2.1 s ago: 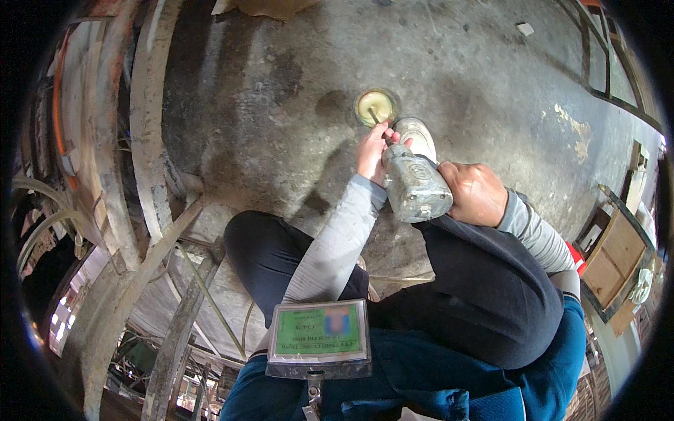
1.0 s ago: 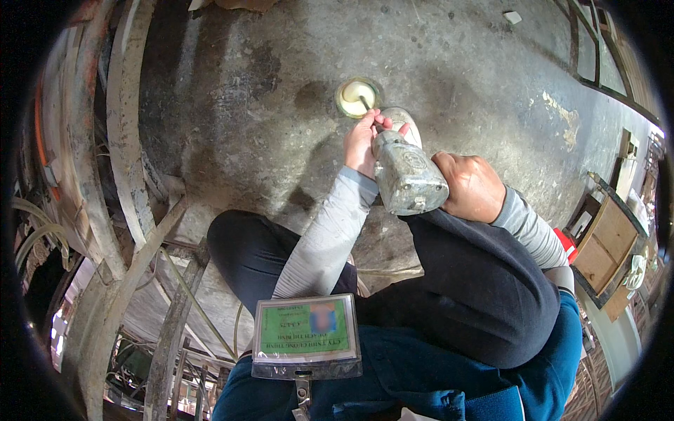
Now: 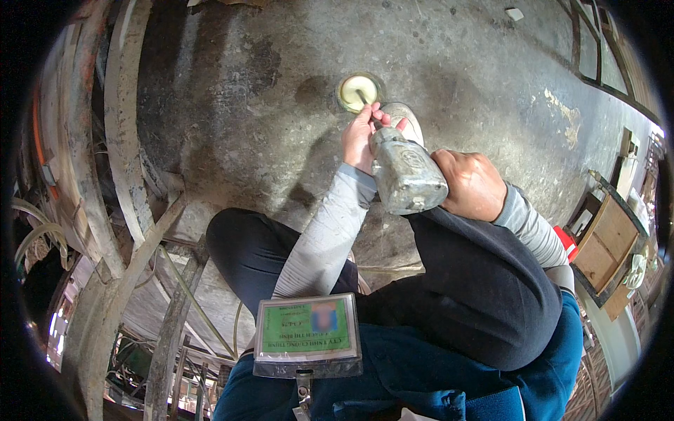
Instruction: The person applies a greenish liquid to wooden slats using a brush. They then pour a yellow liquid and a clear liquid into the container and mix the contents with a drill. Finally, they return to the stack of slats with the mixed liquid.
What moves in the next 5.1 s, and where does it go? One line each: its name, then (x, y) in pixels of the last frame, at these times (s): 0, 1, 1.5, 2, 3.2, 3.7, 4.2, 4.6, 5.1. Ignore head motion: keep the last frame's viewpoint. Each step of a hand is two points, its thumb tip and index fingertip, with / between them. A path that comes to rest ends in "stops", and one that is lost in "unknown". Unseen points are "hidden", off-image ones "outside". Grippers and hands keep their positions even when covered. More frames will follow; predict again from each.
gray pneumatic drill: (409, 176) (411, 181) (414, 180) (416, 179) (415, 183) (415, 185) (420, 183) (421, 182) (406, 169)
left hand: (364, 104)/(375, 104) (370, 113)/(377, 117) (372, 109)/(378, 111) (373, 107)/(379, 112) (371, 109)/(377, 112) (369, 113)/(378, 118) (372, 113)/(382, 120) (374, 113)/(383, 119) (365, 104)/(371, 111)
right hand: (432, 187)/(442, 167) (440, 194)/(444, 171) (441, 191)/(447, 170) (441, 190)/(448, 170) (442, 193)/(446, 171) (441, 195)/(445, 173) (447, 196)/(449, 173) (445, 194)/(451, 172) (432, 184)/(435, 159)

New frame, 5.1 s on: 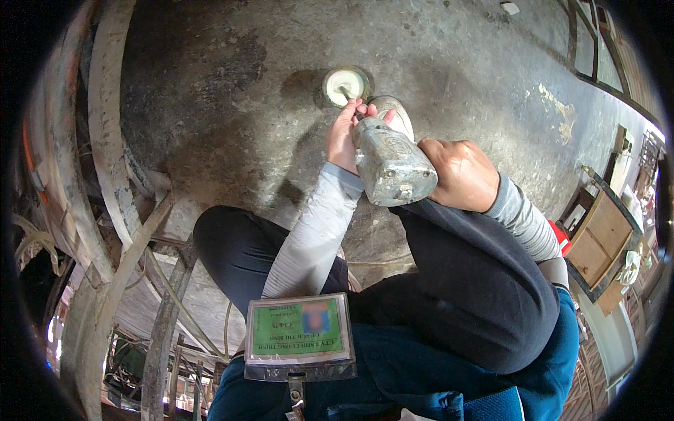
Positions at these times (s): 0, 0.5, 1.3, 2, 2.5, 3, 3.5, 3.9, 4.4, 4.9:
gray pneumatic drill: (395, 165) (399, 167) (401, 170) (408, 176) (411, 176) (413, 177) (419, 178) (429, 175) (425, 160) (440, 69)
metal mixing rod: (348, 97) (349, 100) (355, 93) (355, 97) (354, 99) (355, 101) (356, 102) (357, 98) (340, 65) outside
left hand: (353, 98)/(359, 106) (356, 103)/(363, 109) (358, 97)/(366, 102) (355, 100)/(366, 104) (355, 102)/(369, 104) (357, 102)/(368, 106) (360, 107)/(374, 109) (368, 107)/(378, 110) (352, 81)/(365, 81) (243, 23)/(242, 22)
right hand: (422, 182)/(425, 155) (423, 185)/(429, 160) (424, 184)/(438, 164) (429, 192)/(441, 168) (433, 194)/(441, 169) (436, 194)/(442, 169) (438, 198)/(444, 171) (451, 195)/(449, 166) (444, 184)/(446, 148) (450, 93)/(459, 80)

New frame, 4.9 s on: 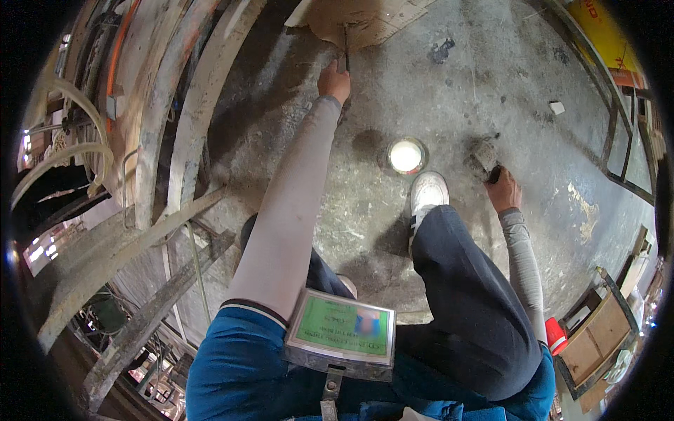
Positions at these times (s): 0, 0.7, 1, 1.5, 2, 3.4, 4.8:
metal mixing rod: (347, 47) (342, 61) (342, 61) hidden hidden hidden hidden
clear plastic glue container with handle: (406, 157) (392, 156) (359, 139) (165, 245) hidden hidden hidden
left hand: (344, 73)/(342, 72) (409, 181)/(406, 175) (370, 173)/(364, 150) (220, 267)/(224, 235) outside unknown
right hand: (489, 182)/(499, 172) (414, 177)/(419, 181) (450, 157)/(444, 165) (404, 152)/(416, 137) (459, 278)/(465, 240) unknown

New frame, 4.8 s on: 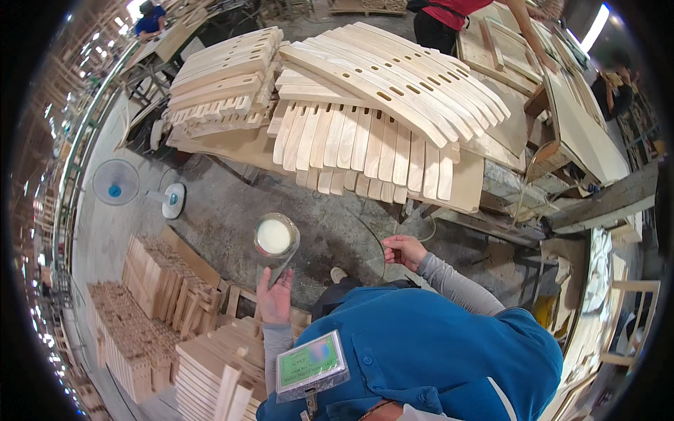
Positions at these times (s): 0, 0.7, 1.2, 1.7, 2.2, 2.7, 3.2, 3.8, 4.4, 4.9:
clear plastic glue container with handle: (276, 238) (279, 113) (283, 107) (229, 131) (213, 148) (165, 157) (156, 142) (174, 112) stops
left hand: (266, 273)/(269, 264) (261, 151)/(263, 148) (256, 135)/(260, 133) (213, 158)/(216, 156) (216, 166)/(220, 166) (171, 181)/(173, 183) (166, 165)/(169, 166) (182, 132)/(185, 131) (184, 151)/(187, 149) (169, 113)/(184, 122)
right hand: (388, 243)/(386, 244) (409, 237)/(409, 239) (409, 243)/(407, 248) (392, 244)/(391, 247) (364, 254)/(363, 256) (351, 242)/(350, 244) (313, 225)/(312, 227) (254, 220)/(258, 222) (239, 222)/(248, 216) (163, 147)/(176, 127)

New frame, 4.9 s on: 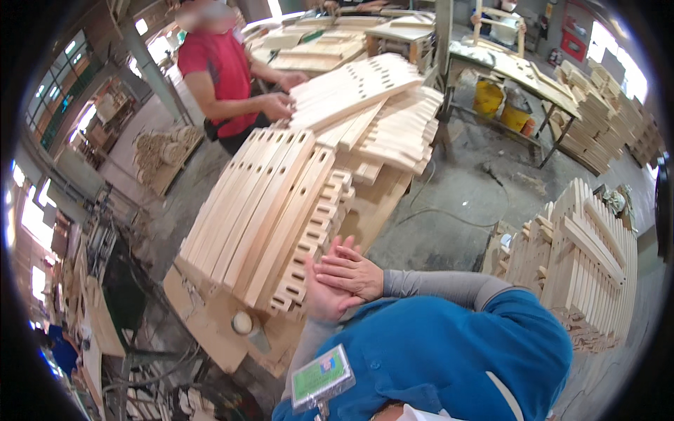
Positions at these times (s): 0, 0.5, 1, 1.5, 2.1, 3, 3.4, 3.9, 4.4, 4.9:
left hand: (300, 267)/(330, 245) (366, 400)/outside (388, 403)/outside (398, 369)/(400, 386) (443, 215)/(449, 208) (495, 163)/(497, 167) (486, 168)/(483, 176) (508, 149)/(504, 157) (537, 139)/(533, 146) (546, 131)/(544, 139)
right hand: (344, 305)/(322, 272) (393, 251)/(388, 247) (386, 262)/(381, 256) (402, 263)/(400, 258) (492, 223)/(491, 221) (525, 185)/(527, 182) (520, 158)/(520, 158) (532, 145)/(532, 145) (562, 160)/(563, 157) (570, 165)/(570, 166)

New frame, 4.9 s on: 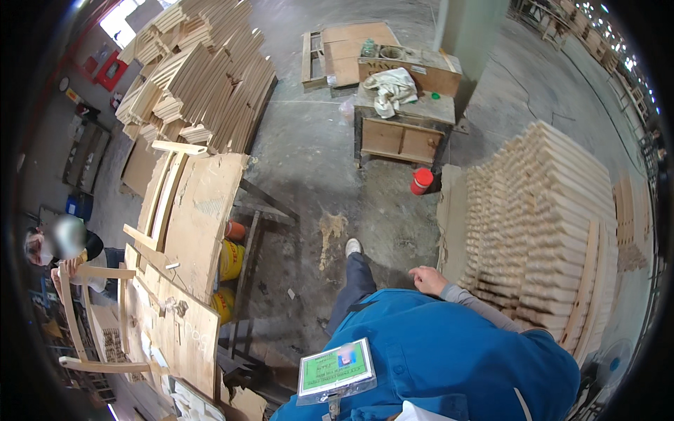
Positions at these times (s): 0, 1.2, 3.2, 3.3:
left hand: (330, 320)/(341, 318) (362, 104)/(364, 112) (475, 230)/(475, 230) (476, 235)/(475, 234)
right hand: (415, 279)/(409, 272) (425, 85)/(425, 84) (487, 182)/(483, 187) (491, 195)/(487, 200)

